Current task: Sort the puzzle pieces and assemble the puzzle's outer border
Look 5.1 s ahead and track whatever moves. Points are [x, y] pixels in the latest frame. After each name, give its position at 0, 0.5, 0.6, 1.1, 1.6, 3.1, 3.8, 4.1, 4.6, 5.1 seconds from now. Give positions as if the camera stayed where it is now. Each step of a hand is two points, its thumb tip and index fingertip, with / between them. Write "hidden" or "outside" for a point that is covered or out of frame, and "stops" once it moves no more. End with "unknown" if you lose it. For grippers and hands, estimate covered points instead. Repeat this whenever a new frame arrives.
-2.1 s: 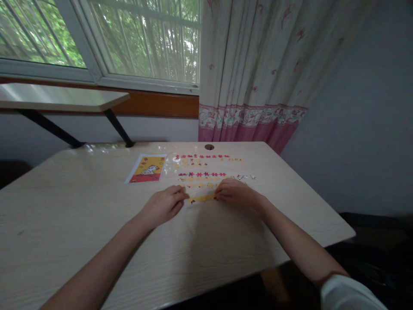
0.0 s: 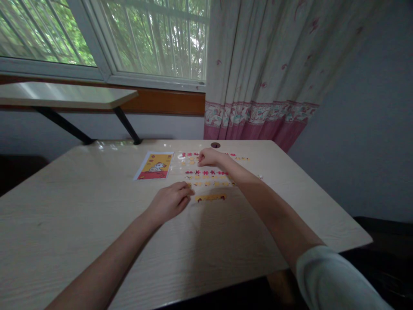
red and yellow puzzle piece: [199, 163] [196, 167] [197, 176] [201, 188] [201, 199] [199, 201] stops
left hand: [187, 197]/[192, 196] [188, 190]/[195, 187] [193, 188]/[195, 187] [200, 190]/[197, 196] [193, 192]/[196, 192] [192, 199]/[197, 198] [197, 200]/[197, 200] [198, 200]/[197, 199] [197, 199]/[197, 199] [195, 196]/[195, 198]
right hand: [201, 166]/[200, 163] [195, 169]/[194, 167] [196, 179]/[197, 177] [207, 189]/[205, 188] [205, 200]/[205, 200] [219, 193]/[217, 194] [226, 196]/[224, 196] [225, 196]/[224, 196] [225, 196]/[224, 196] [229, 180]/[228, 181]

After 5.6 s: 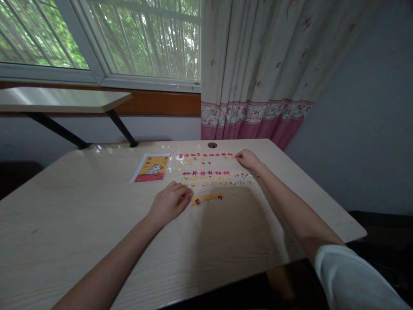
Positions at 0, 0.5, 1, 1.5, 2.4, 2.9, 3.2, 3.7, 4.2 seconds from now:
yellow puzzle piece with dark red markings: [194, 158] [194, 158] [194, 158] [194, 158] [194, 159] [194, 158] [189, 168] [196, 186] [208, 180]
left hand: [190, 195]/[191, 197] [190, 195]/[191, 198] [190, 195]/[190, 198] [191, 195]/[191, 198] [191, 195]/[192, 198] [191, 196]/[192, 199] [187, 184]/[188, 185] [193, 188]/[194, 191] [193, 187]/[195, 184]
right hand: [238, 158]/[235, 158] [236, 160]/[235, 159] [224, 156]/[222, 157] [247, 156]/[244, 155] [194, 160]/[196, 158] [197, 162]/[195, 160] [191, 170]/[188, 170] [201, 188]/[200, 182] [211, 185]/[210, 179]

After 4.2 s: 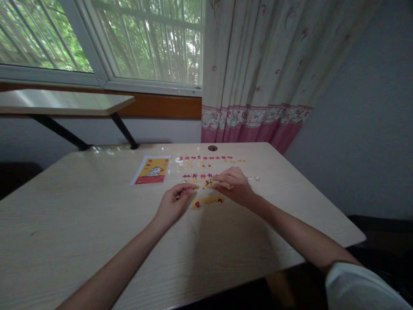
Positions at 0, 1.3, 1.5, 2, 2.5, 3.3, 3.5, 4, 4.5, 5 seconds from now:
yellow puzzle piece with dark red markings: [208, 183] [221, 202] stops
yellow edge puzzle piece: [234, 161] [234, 161] [234, 161] [234, 161] [234, 161] [234, 161] [234, 161] [233, 161] [222, 187] [212, 200]
left hand: [193, 190]/[195, 187] [213, 216]/[221, 205] [212, 216]/[221, 204] [213, 216]/[221, 205] [197, 204]/[203, 198] [192, 200]/[195, 199] [192, 200]/[195, 199] [191, 200]/[194, 201] [199, 202]/[203, 202] [209, 207]/[209, 211]
right hand: [212, 188]/[211, 181] [226, 205]/[225, 203] [226, 205]/[224, 203] [225, 205]/[226, 206] [223, 200]/[221, 198] [222, 197]/[222, 198] [231, 174]/[229, 175] [232, 162]/[232, 161] [226, 188]/[222, 188] [214, 202]/[211, 197]

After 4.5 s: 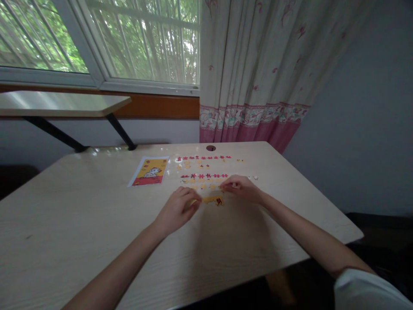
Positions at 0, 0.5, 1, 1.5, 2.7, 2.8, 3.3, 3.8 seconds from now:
yellow edge puzzle piece: [221, 187] [210, 200] [210, 200] [225, 204] [221, 209] stops
left hand: [198, 203]/[202, 203] [208, 207]/[208, 211] [207, 201]/[206, 206] [187, 195]/[189, 194] [190, 201]/[193, 201] [189, 202]/[193, 201] [191, 203]/[194, 200] [193, 203]/[195, 200]
right hand: [224, 188]/[221, 188] [212, 203]/[210, 197] [213, 204]/[212, 198] [226, 206]/[225, 201] [224, 212]/[220, 209] [224, 211]/[220, 208] [221, 205]/[219, 201] [221, 205]/[220, 201]

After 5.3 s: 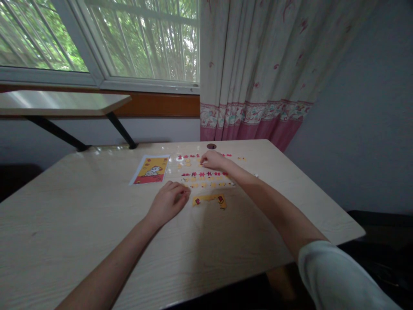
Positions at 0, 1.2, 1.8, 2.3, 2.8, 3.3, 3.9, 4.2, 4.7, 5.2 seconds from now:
yellow puzzle piece with a red spot: [202, 163] [197, 185] [197, 195] [205, 190] [197, 207] [197, 210] stops
left hand: [187, 194]/[190, 194] [193, 190]/[193, 191] [197, 194]/[195, 200] [189, 190]/[190, 189] [192, 200]/[195, 198] [191, 202]/[195, 199] [195, 202]/[198, 197] [196, 205]/[198, 199] [196, 206]/[198, 198] [195, 201]/[197, 195]
right hand: [204, 165]/[202, 164] [196, 189]/[195, 183] [203, 198]/[201, 191] [207, 193]/[206, 187] [201, 210]/[199, 203] [201, 212]/[197, 209] [222, 195]/[219, 194] [222, 206]/[218, 197] [222, 205]/[217, 196] [236, 172]/[234, 169]

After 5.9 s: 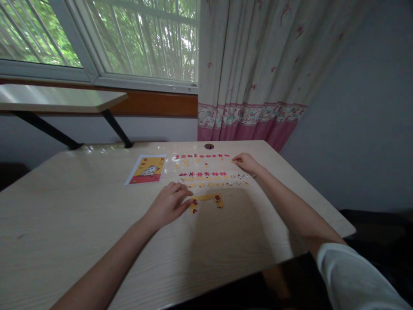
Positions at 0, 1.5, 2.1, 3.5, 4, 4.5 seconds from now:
yellow patterned puzzle piece: [234, 160] [203, 192] [203, 203] [219, 203] [218, 208] [218, 207]
left hand: [191, 201]/[194, 196] [199, 195]/[199, 199] [199, 202]/[201, 202] [192, 202]/[201, 197] [195, 204]/[204, 198] [209, 216]/[219, 211]
right hand: [236, 162]/[233, 161] [206, 192]/[206, 191] [208, 204]/[204, 203] [223, 205]/[221, 200] [223, 211]/[220, 205] [223, 209]/[221, 207]

